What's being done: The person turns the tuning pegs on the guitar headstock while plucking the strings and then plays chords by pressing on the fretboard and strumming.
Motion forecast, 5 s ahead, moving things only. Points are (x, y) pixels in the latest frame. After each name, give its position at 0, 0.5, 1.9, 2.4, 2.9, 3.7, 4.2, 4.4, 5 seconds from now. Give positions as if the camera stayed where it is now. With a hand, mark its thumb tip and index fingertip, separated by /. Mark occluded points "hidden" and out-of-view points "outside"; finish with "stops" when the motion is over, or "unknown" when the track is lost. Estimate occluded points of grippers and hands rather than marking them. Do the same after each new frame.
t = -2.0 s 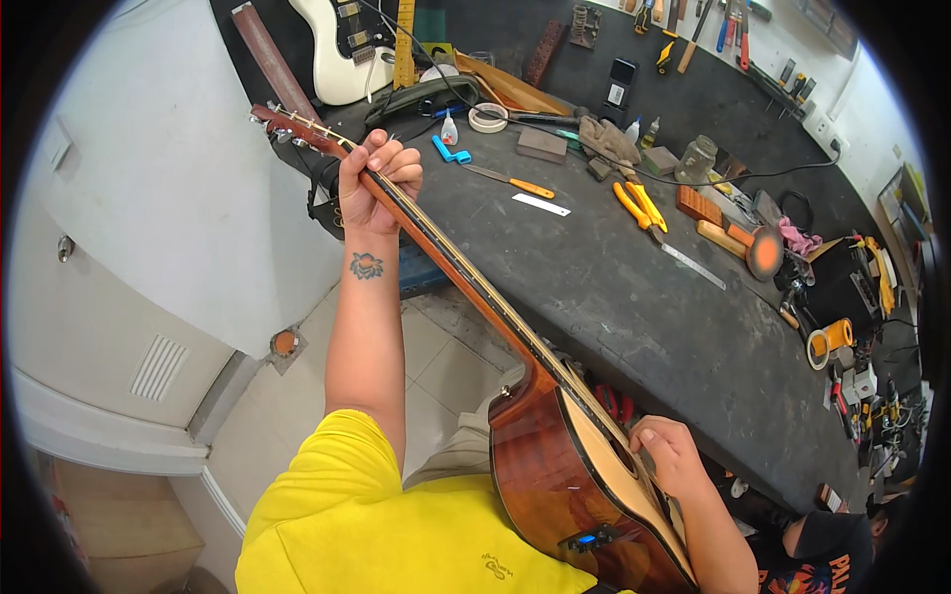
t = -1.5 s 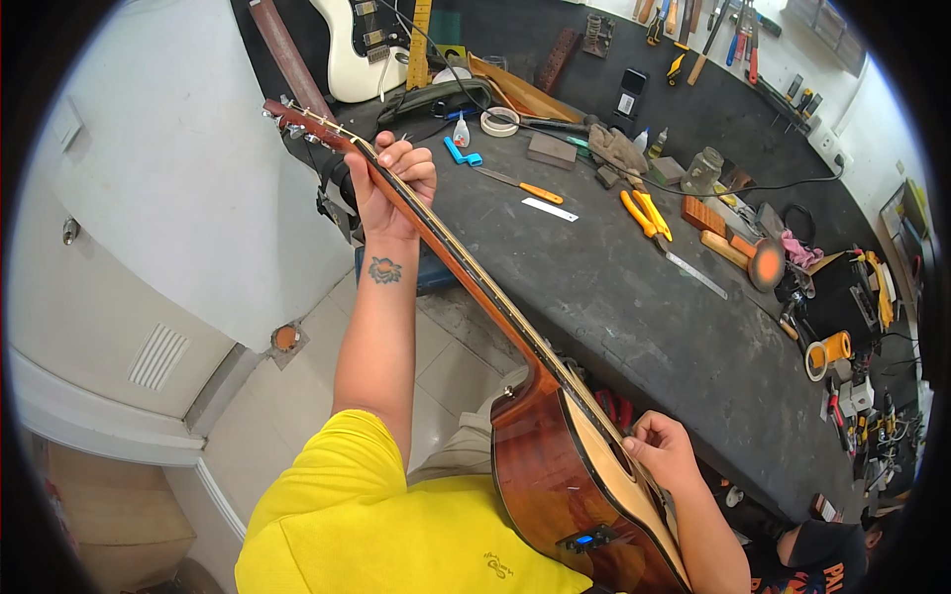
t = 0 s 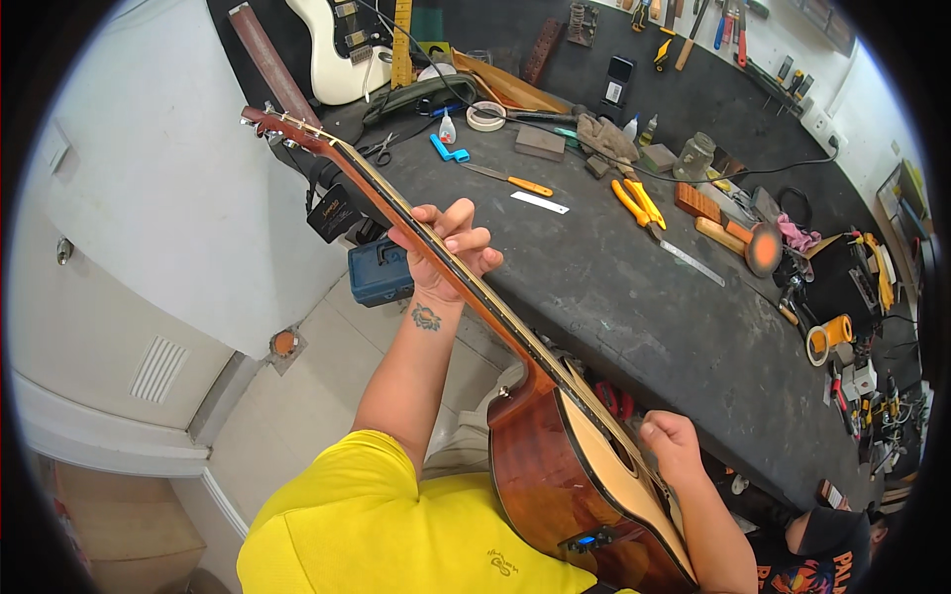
left hand: (393, 231)/(411, 212) (391, 232)/(411, 208) (363, 208)/(372, 170) (360, 210)/(369, 173) (361, 209)/(372, 174) (367, 210)/(376, 169) (366, 208)/(379, 168) (341, 157)/(358, 145) (346, 151)/(356, 157)
right hand: (639, 429)/(640, 439) (631, 430)/(642, 440) (636, 423)/(636, 443) (621, 440)/(638, 444) (632, 429)/(639, 443) (625, 438)/(637, 439) (626, 441)/(640, 440) (628, 442)/(634, 439) (652, 420)/(650, 439)

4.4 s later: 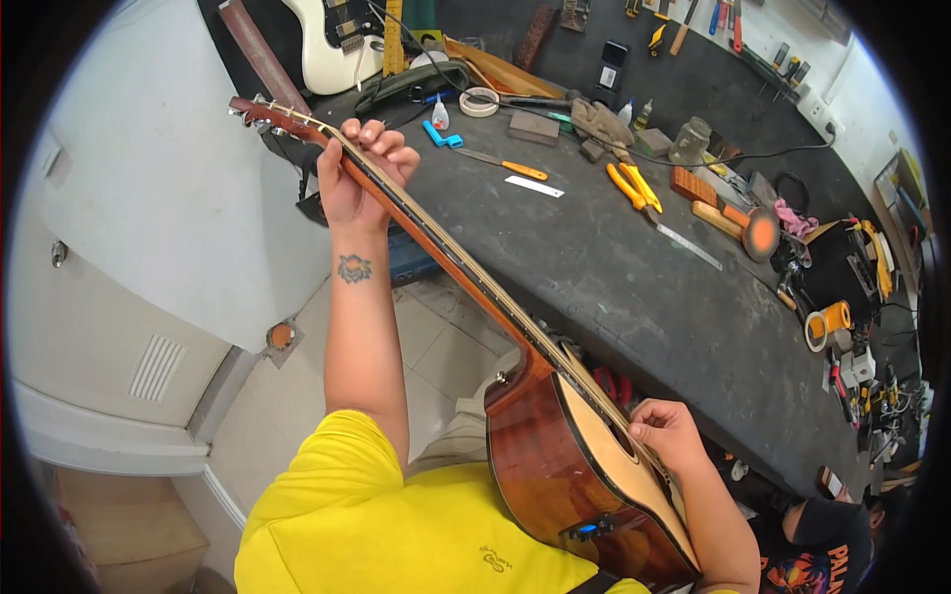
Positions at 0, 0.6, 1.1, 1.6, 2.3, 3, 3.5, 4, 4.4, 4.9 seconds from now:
left hand: (334, 145)/(350, 132) (339, 139)/(349, 144) (334, 134)/(350, 144) (369, 215)/(403, 200) (421, 270)/(462, 261) (435, 256)/(488, 268) (454, 273)/(494, 282) (450, 281)/(525, 298) (447, 275)/(495, 276) (426, 247)/(475, 254)
right hand: (627, 428)/(633, 425) (650, 405)/(650, 425) (635, 414)/(646, 430) (637, 421)/(643, 430) (647, 416)/(650, 415) (622, 420)/(633, 425) (625, 420)/(626, 420) stops

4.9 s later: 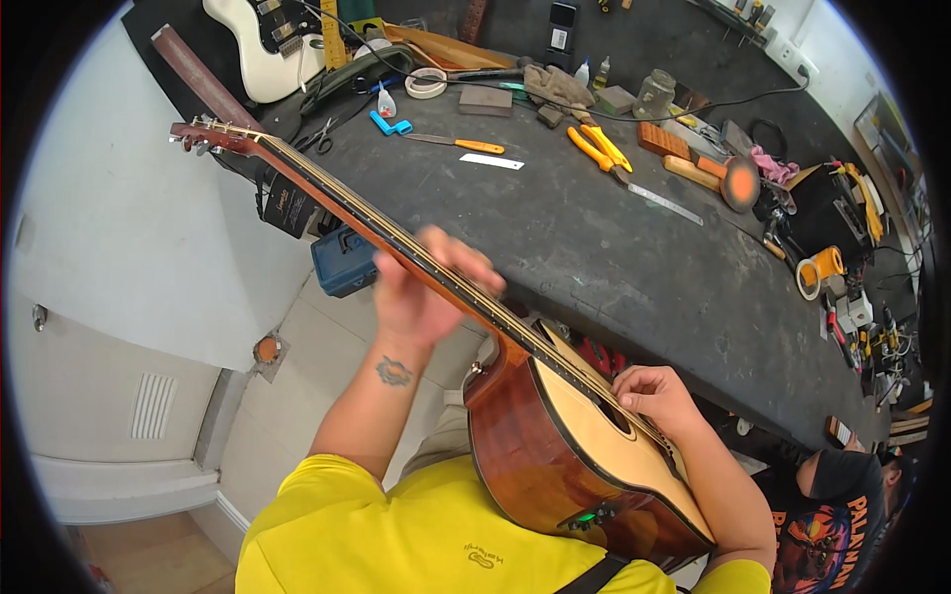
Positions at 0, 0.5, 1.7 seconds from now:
left hand: (371, 246)/(425, 245) (361, 251)/(392, 214) (356, 246)/(411, 242)

